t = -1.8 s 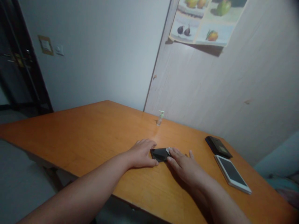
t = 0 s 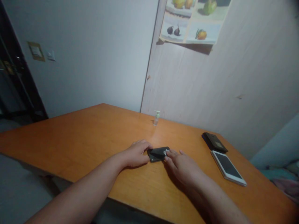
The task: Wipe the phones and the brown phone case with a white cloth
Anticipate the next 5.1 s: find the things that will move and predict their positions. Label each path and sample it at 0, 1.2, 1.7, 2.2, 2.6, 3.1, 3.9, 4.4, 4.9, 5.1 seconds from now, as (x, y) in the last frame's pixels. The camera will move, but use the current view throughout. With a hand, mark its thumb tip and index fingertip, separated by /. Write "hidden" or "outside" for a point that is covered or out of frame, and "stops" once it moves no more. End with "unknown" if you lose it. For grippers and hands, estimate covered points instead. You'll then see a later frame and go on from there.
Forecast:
white cloth: (166, 152) (157, 153) (160, 149) (159, 148) (161, 147) (161, 148) (165, 147) (163, 149) (162, 150) (155, 154)
left hand: (146, 158)/(153, 153) (149, 157)/(152, 150) (149, 158)/(152, 149) (152, 160)/(153, 146) (151, 161)/(153, 143) (154, 163)/(154, 143) (153, 163)/(154, 144) (153, 163)/(154, 144) (153, 163)/(154, 147) (153, 163)/(153, 151)
right hand: (164, 159)/(163, 154) (159, 160)/(156, 153) (162, 156)/(160, 149) (160, 155)/(159, 148) (161, 152)/(161, 146) (162, 155)/(162, 147) (166, 154)/(165, 146) unknown

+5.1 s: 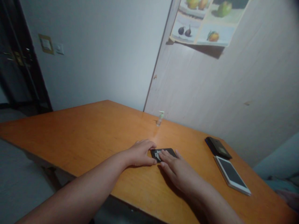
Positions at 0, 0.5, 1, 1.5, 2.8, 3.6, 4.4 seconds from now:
white cloth: (158, 155) (166, 156) (170, 155) (167, 151) (172, 145) hidden hidden
black smartphone: (162, 154) (161, 155) (162, 155) (161, 155) (162, 152) (163, 146) (163, 146)
left hand: (156, 163)/(156, 151) (155, 163)/(156, 152) (152, 158)/(156, 153) (155, 161)/(156, 153) (153, 158)/(155, 150) (158, 149)/(153, 143) (155, 144)/(151, 140)
right hand: (162, 164)/(158, 154) (169, 165)/(164, 156) (172, 162)/(168, 155) (169, 159)/(167, 151) (175, 146)/(171, 143) (176, 141)/(173, 143) (174, 147)/(176, 137)

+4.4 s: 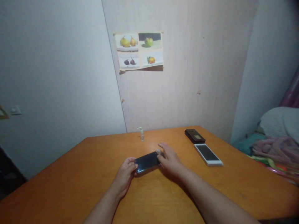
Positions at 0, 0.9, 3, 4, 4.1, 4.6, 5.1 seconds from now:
black smartphone: (148, 162) hidden (180, 147) (93, 157) (90, 158) (71, 168) hidden
white smartphone: (208, 154) hidden (176, 148) (92, 159) (89, 160) (79, 161) (72, 168)
left hand: (139, 165)/(136, 161) (140, 163)/(139, 160) (95, 169)/(97, 168) (75, 175)/(75, 176) (75, 175)/(75, 175) (68, 173)/(69, 173) (58, 173)/(59, 174)

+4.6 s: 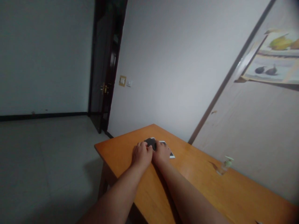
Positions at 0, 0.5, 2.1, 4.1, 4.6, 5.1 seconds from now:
black smartphone: (149, 143) hidden (142, 142) stops
brown phone case: outside outside outside (223, 183) (160, 147) (171, 145)
black smartphone: hidden hidden hidden (222, 187) (185, 165) (164, 152)
black smartphone: hidden hidden hidden (244, 202) (193, 173) (161, 155)
white and blue smartphone: hidden hidden hidden (208, 181) (155, 163) (156, 164)
left hand: (149, 146)/(148, 146) (147, 141)/(144, 142) (192, 156)/(185, 148) (195, 158)/(193, 156) (149, 145)/(150, 143) (149, 146)/(149, 143)
right hand: (152, 147)/(156, 142) (147, 153)/(149, 148) outside/(290, 210) (226, 199)/(220, 182) (155, 155)/(161, 149) (168, 150)/(172, 147)

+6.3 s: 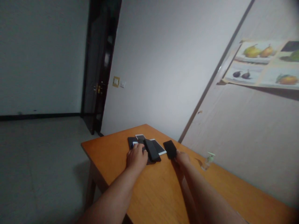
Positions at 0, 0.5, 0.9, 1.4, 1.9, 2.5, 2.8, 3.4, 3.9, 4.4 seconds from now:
brown phone case: (170, 149) (171, 145) (161, 143) (166, 143) stops
black smartphone: (151, 149) (151, 149) (151, 149) (159, 151) (169, 152) (170, 154) stops
white and blue smartphone: (137, 146) (137, 145) (137, 146) (139, 147) (141, 149) (142, 149) (142, 147) (144, 146) (140, 149) (140, 149)
left hand: (144, 151)/(144, 147) (145, 151)/(145, 148) (144, 151)/(146, 147) (148, 156)/(149, 149) (145, 152)/(146, 147) (148, 161)/(144, 145) (145, 157)/(144, 144) (148, 151)/(147, 147) (164, 159)/(158, 165) outside/(195, 219)
right hand: (175, 150)/(175, 152) (176, 148)/(176, 147) (165, 149)/(163, 147) (155, 158)/(164, 151) (160, 164)/(164, 156) (154, 166)/(161, 156) (160, 171)/(164, 160) (230, 210)/outside outside outside/(267, 223)

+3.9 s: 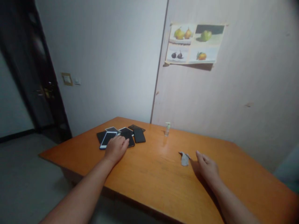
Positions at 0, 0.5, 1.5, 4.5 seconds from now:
black smartphone: (128, 138) (128, 138) (128, 138) (136, 138)
left hand: (129, 140)/(125, 146) (153, 172)/(152, 167) (139, 166)/(135, 165) (132, 137)/(133, 140)
right hand: (198, 154)/(199, 164) (195, 157)/(194, 151) (189, 152)/(187, 153) (187, 154)/(185, 156)

